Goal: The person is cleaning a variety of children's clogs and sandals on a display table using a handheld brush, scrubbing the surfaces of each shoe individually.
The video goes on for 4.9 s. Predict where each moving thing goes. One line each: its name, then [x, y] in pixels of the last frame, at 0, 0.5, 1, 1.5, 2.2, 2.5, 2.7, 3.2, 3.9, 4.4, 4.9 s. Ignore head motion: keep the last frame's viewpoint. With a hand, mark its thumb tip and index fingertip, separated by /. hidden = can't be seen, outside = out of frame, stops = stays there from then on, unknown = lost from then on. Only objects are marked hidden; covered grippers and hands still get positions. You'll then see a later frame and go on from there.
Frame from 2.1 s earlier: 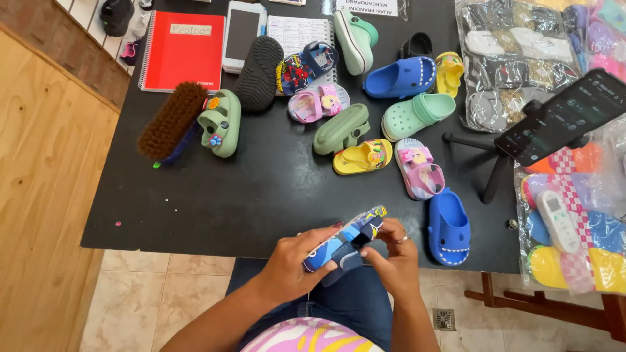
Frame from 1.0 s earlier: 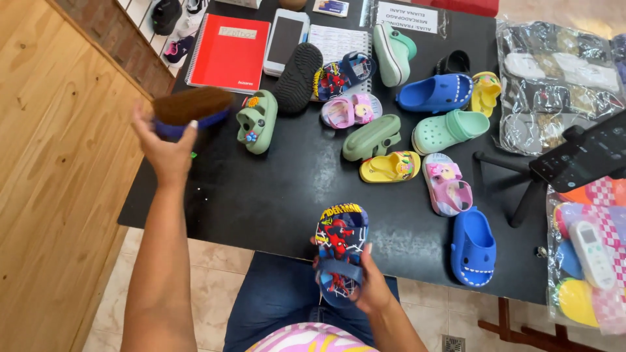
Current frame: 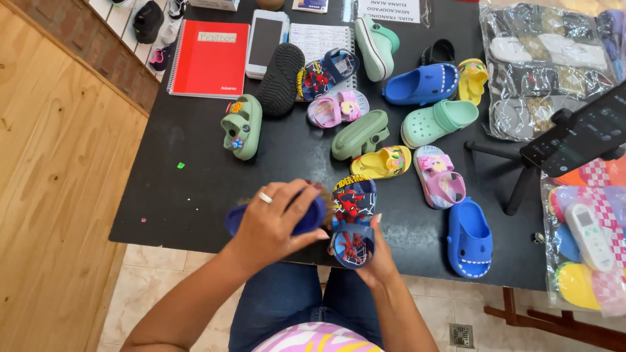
navy Spider-Man sandal: [353, 222] [341, 208] [342, 219] [354, 237] [321, 217] [356, 252] [335, 226] [369, 250] [355, 229] [289, 210] [190, 90]
blue brush with brown bristles: [278, 215] [303, 243] [284, 218] [277, 211] [327, 256] [301, 221] [328, 256] [190, 177] [182, 179] stops
left hand: [327, 236]/[317, 187] [356, 282]/[366, 242] [328, 244]/[324, 194] [326, 251]/[328, 211] [377, 305]/[390, 299] [354, 268]/[363, 233] [372, 303]/[383, 274] [195, 191]/[147, 185] [237, 226]/[195, 198] [285, 234]/[268, 198] [195, 110]/[174, 91]
right hand: [378, 209]/[341, 216] [363, 205]/[327, 216] [367, 207]/[329, 214] [365, 228]/[326, 226] [339, 233]/[349, 239] [368, 234]/[345, 231] [379, 243]/[350, 244] [390, 249]/[356, 235] [367, 232]/[364, 213] [383, 244]/[398, 215] [441, 251]/[494, 232]

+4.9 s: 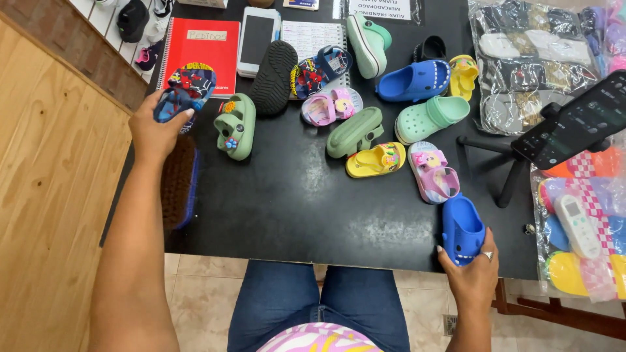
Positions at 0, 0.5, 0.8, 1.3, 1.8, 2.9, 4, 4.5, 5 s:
navy Spider-Man sandal: [185, 94] [203, 108] stops
blue shark slide: [463, 231] [346, 241] [338, 241] [339, 239] [339, 239] [370, 229] stops
left hand: [190, 114]/[169, 95] [280, 214]/[277, 166] [321, 259]/[329, 224] [326, 258]/[328, 221] [329, 258]/[328, 222] [353, 246]/[352, 229] [355, 247]/[352, 229] [354, 246]/[352, 230] [329, 235]/[330, 221]
right hand: [440, 251]/[492, 230] [354, 272]/[362, 225] [368, 259]/[376, 216] [505, 187]/[518, 170] [483, 195]/[496, 167] [520, 179]/[559, 165] [518, 168]/[544, 149] [505, 179]/[534, 158] [369, 258]/[392, 206]

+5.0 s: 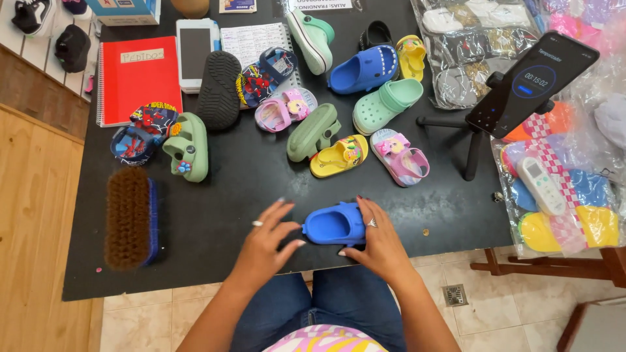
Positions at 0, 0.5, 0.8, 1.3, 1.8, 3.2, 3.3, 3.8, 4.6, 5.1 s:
blue brush with brown bristles: [131, 218] [128, 219] [129, 218] [129, 219] [100, 248] [298, 231] [299, 234] [276, 243] [279, 256] [272, 267]
blue shark slide: [337, 225] [335, 230] [335, 230] [372, 238] [355, 236] [345, 269] [352, 267] [339, 235] [312, 232] [306, 242]
left hand: [298, 241]/[296, 227] [167, 245]/[78, 251] [159, 243]/[90, 245] [157, 244]/[90, 248] [104, 272]/[38, 289] [345, 254]/[324, 206] [350, 251]/[340, 211] [327, 255]/[315, 218] [326, 276]/[328, 244] [317, 294]/[324, 257]
right hand: [345, 255]/[358, 199] [346, 258]/[367, 209] [346, 258]/[368, 214] [406, 206]/[367, 192] [394, 206]/[341, 195] [332, 267]/[334, 228] [333, 265]/[335, 224] [360, 228]/[341, 212] [366, 211]/[339, 206] [353, 219]/[337, 206]

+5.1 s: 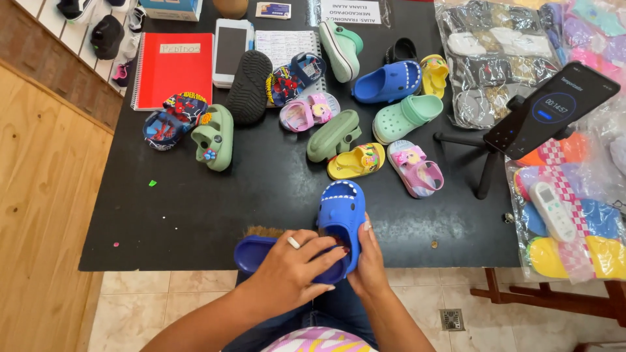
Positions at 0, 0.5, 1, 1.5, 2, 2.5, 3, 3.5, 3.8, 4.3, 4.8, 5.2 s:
blue brush with brown bristles: [291, 254] [248, 265] [239, 275] [240, 280] [251, 278] [291, 264] [311, 291] [291, 240] [302, 244] [293, 227] [322, 254] [287, 207]
blue shark slide: [341, 223] [296, 227] [293, 211] stops
blue shark slide: [386, 82] [386, 82] [386, 82] [379, 81] [386, 85] [355, 221] [341, 230] [350, 243] [347, 242] [350, 243] [331, 208] [347, 241]
left hand: [329, 286]/[341, 250] [242, 290]/[241, 235] [200, 263]/[231, 221] [206, 267]/[235, 228] [216, 262]/[248, 224] [263, 239]/[292, 208] [347, 330]/[343, 287] [327, 267]/[303, 223] [324, 267]/[301, 224] [311, 249]/[285, 205] [364, 298]/[364, 249] [337, 245]/[330, 204]
right hand: [368, 220]/[352, 207] [307, 233]/[327, 196] [408, 148]/[404, 141] [372, 81]/[385, 57] [406, 84]/[401, 60] [355, 201]/[357, 181] [344, 225]/[344, 209] [347, 233]/[359, 209] [343, 252]/[349, 208] [374, 256]/[329, 226] [378, 236]/[334, 213] [351, 246]/[338, 202]

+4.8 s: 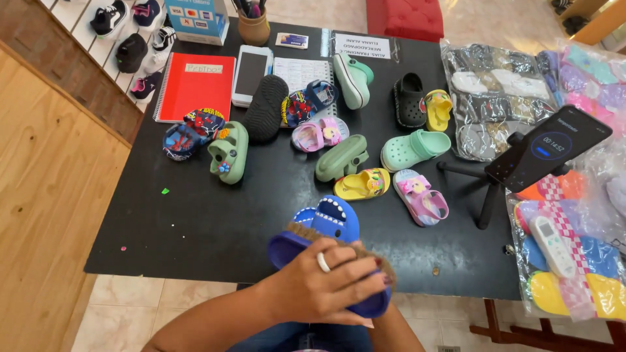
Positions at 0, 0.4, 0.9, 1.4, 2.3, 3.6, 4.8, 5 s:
blue brush with brown bristles: [331, 270] [301, 222] [295, 194] [306, 249] [302, 242] [294, 231] [196, 238] [198, 236]
blue shark slide: [337, 230] [352, 262] [356, 238] [364, 216] [361, 223] [360, 227] [348, 250] [346, 249]
left hand: [370, 316]/[371, 267] [345, 262]/[341, 221] [345, 208]/[321, 167] [348, 281]/[348, 249] [350, 270]/[356, 243] [313, 265]/[281, 209] [166, 228]/[171, 217] [171, 229]/[174, 215]
right hand: [383, 258]/[340, 235] [357, 266]/[344, 223] [388, 245]/[355, 228] [389, 212]/[355, 201] [397, 237]/[348, 221] [390, 225]/[342, 212] [356, 255]/[376, 227] [356, 258]/[373, 230]

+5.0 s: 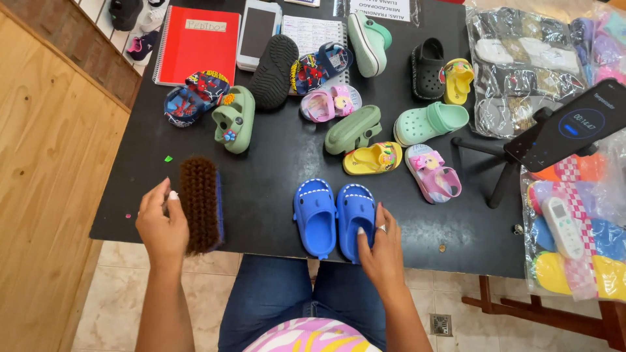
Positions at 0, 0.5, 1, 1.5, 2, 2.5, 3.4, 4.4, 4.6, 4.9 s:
blue shark slide: [315, 218] [319, 209] [389, 225] [384, 224] [351, 230] [331, 246] [351, 232] [372, 239] [461, 261] [596, 254]
blue shark slide: [356, 222] [358, 216] [338, 233] [336, 235] [347, 218] [358, 203] [314, 207] [328, 226] [441, 225] [607, 211]
left hand: [175, 195]/[178, 181] [328, 235]/[326, 203] [325, 252]/[312, 192] [329, 255]/[317, 201] [317, 249]/[322, 199] [290, 215]/[331, 210] [288, 206]/[343, 201] [298, 223]/[348, 216] [306, 226]/[350, 211] [302, 229]/[347, 222]
right hand: [364, 231]/[383, 204] [327, 239]/[327, 210] [371, 261]/[367, 243] [367, 249]/[364, 236] [345, 243]/[343, 235] [350, 244]/[359, 242] [375, 235]/[371, 222] [353, 248]/[350, 247] [463, 256]/[461, 251] [608, 228]/[616, 231]

